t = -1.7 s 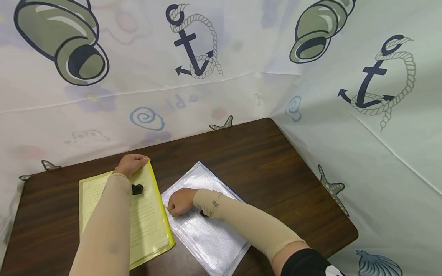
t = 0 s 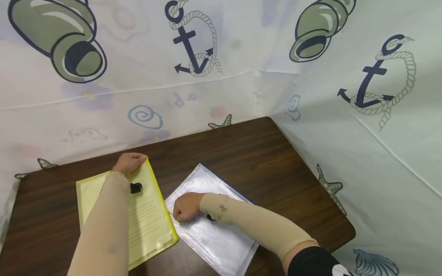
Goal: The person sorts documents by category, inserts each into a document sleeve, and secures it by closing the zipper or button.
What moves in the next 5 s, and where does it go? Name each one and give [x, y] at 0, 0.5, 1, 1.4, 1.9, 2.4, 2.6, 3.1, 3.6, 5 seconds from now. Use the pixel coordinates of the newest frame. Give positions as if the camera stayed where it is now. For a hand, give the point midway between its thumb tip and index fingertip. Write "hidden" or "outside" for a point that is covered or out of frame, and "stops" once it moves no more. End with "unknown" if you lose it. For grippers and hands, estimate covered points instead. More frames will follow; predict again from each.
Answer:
clear document sleeve with blue zipper: [213, 220] [213, 221] [218, 221] [218, 221] [222, 222] [223, 222] [226, 224] [227, 224] [233, 226] [233, 227]
right hand: [178, 214] [178, 215] [183, 218] [182, 217] [188, 220] [188, 222] [190, 224] [192, 226] [198, 229] [183, 225]

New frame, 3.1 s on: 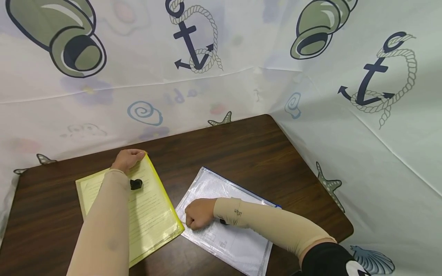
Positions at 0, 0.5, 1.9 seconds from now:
right hand: [191, 222] [197, 226] [182, 222]

